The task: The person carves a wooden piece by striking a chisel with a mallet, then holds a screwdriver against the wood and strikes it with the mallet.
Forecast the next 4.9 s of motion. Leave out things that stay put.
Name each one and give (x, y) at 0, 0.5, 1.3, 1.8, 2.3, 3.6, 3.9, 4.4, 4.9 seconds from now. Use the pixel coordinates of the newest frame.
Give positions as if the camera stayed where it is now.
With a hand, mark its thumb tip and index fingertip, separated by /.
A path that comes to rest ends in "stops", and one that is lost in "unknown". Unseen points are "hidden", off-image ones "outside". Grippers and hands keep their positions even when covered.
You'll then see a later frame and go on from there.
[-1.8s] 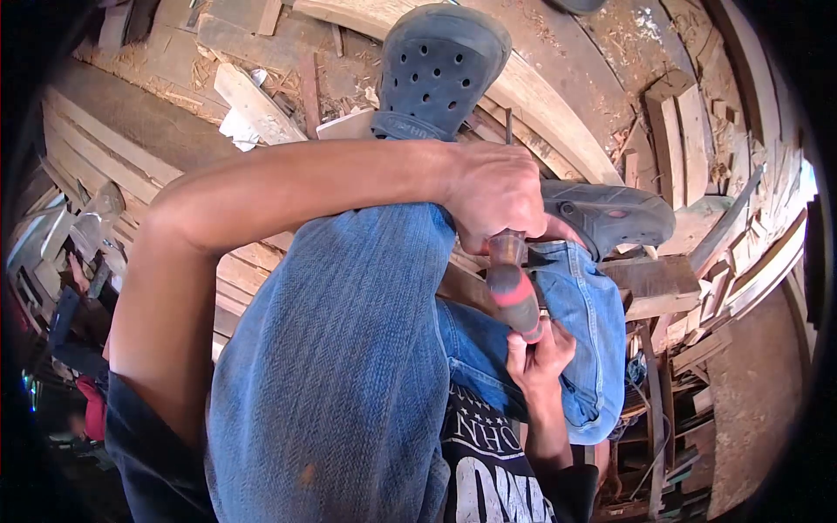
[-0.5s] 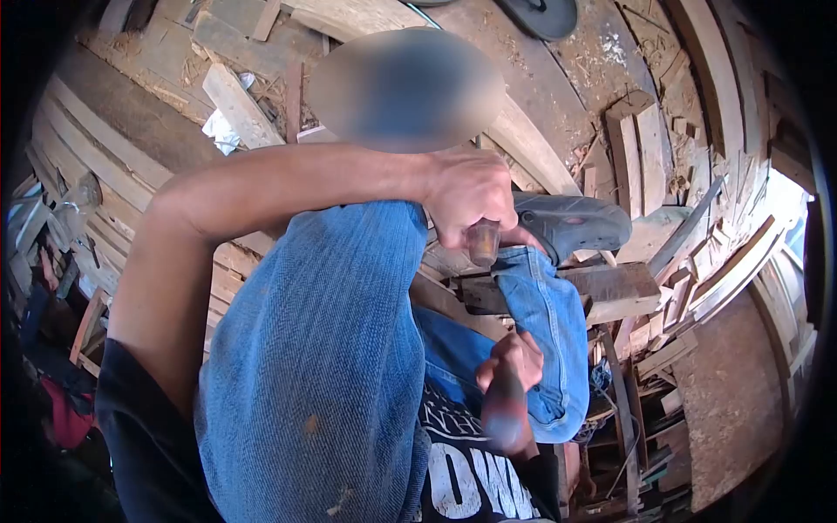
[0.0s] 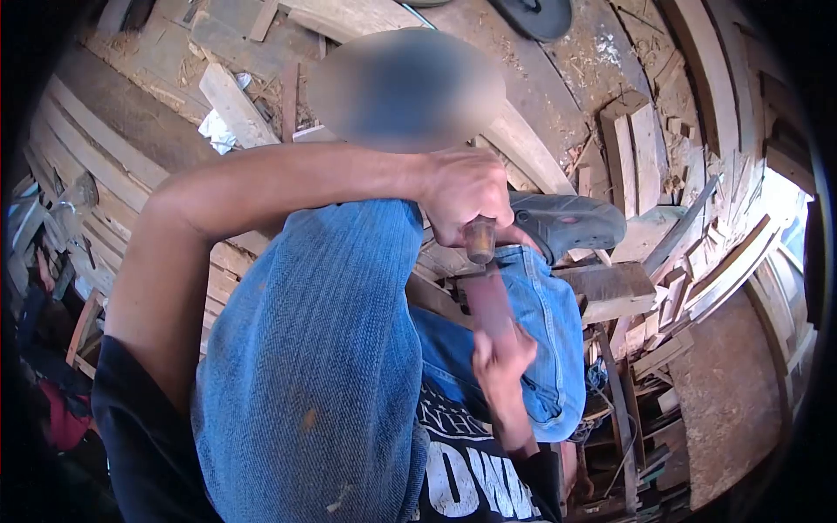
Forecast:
wooden-handled chisel: (480, 237) (482, 255) (488, 243) (484, 240) (482, 235) (489, 237) (487, 238) (488, 239) (489, 230)
red and black screwdriver: (492, 316) (546, 323) (536, 316) (523, 376) (489, 307) (515, 312) (523, 308) (527, 307) (521, 300)
left hand: (459, 236)/(471, 220) (458, 248)/(476, 234) (469, 237)/(510, 241) (467, 236)/(475, 225) (464, 233)/(471, 215) (470, 232)/(481, 224) (468, 235)/(480, 226) (467, 234)/(485, 229) (459, 228)/(464, 215)
right hand: (477, 330)/(491, 343) (512, 323)/(507, 336) (499, 323)/(499, 327) (483, 336)/(494, 346) (481, 332)/(495, 341) (491, 319)/(499, 326) (497, 318)/(501, 325) (491, 322)/(505, 327) (500, 320)/(504, 327)

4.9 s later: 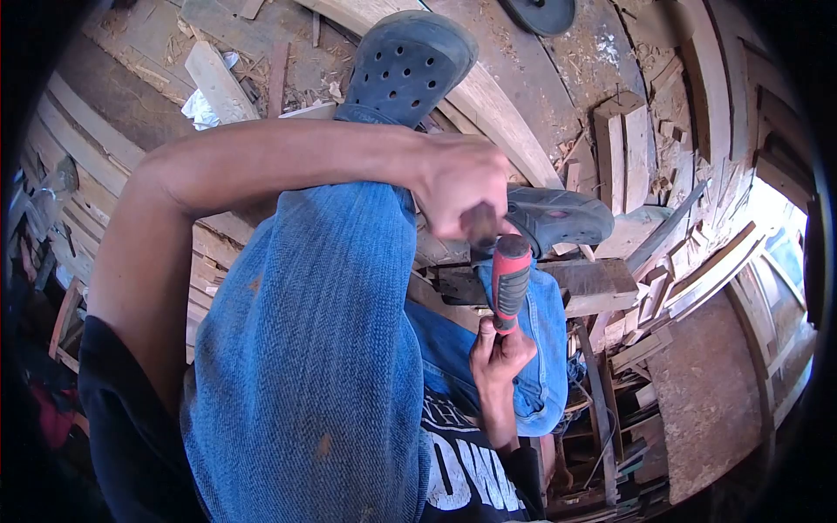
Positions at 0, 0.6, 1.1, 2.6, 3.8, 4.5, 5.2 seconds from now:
wooden-handled chisel: (479, 222) (425, 273) (427, 215) (426, 216) (461, 467) (463, 473) outside
red and black screwdriver: (507, 294) (508, 149) (508, 138) (474, 120) (530, 467) (531, 484) hidden
left hand: (448, 219)/(454, 206) (400, 249)/(433, 243) (444, 172)/(451, 162) (442, 117)/(439, 96) (479, 121)/(467, 86) unknown
right hand: (486, 313)/(489, 320) (480, 164)/(461, 185) (476, 140)/(454, 139) (443, 135)/(430, 151) (495, 464)/(488, 454) (503, 479)/(501, 466) unknown

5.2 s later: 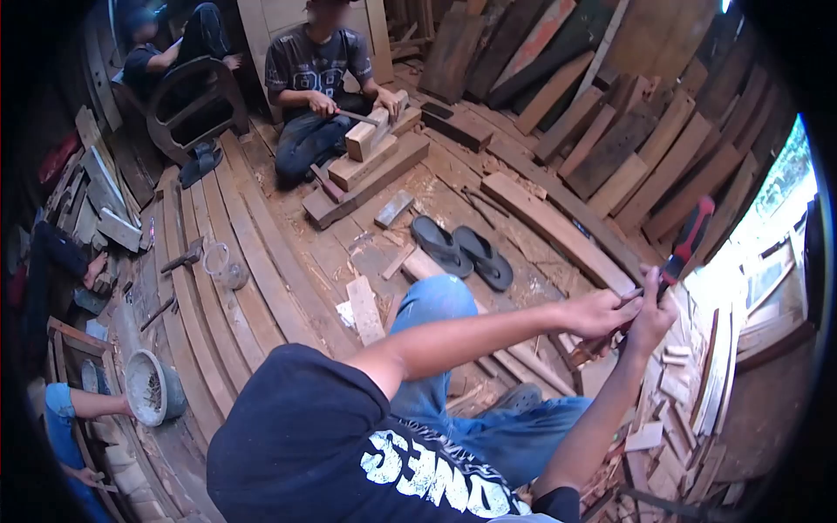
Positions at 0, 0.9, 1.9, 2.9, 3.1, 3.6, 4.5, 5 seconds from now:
wooden-handled chisel: (602, 333) (582, 279) (594, 310) (589, 296) (585, 291) (579, 270) stops
red and black screwdriver: (675, 264) (607, 269) (618, 269) (619, 281) (590, 263) (580, 274) stops
left hand: (641, 303)/(622, 335) (597, 289)/(578, 296) (596, 305)/(588, 300) (600, 294)/(600, 282) (596, 287)/(598, 259) (597, 277)/(591, 261) (591, 280)/(584, 263) (590, 280)/(584, 262)
right hand: (656, 269)/(643, 268) (601, 265)/(592, 267) (600, 266)/(592, 272) (606, 281)/(602, 281) (588, 289)/(591, 286) (577, 298)/(581, 293) stops

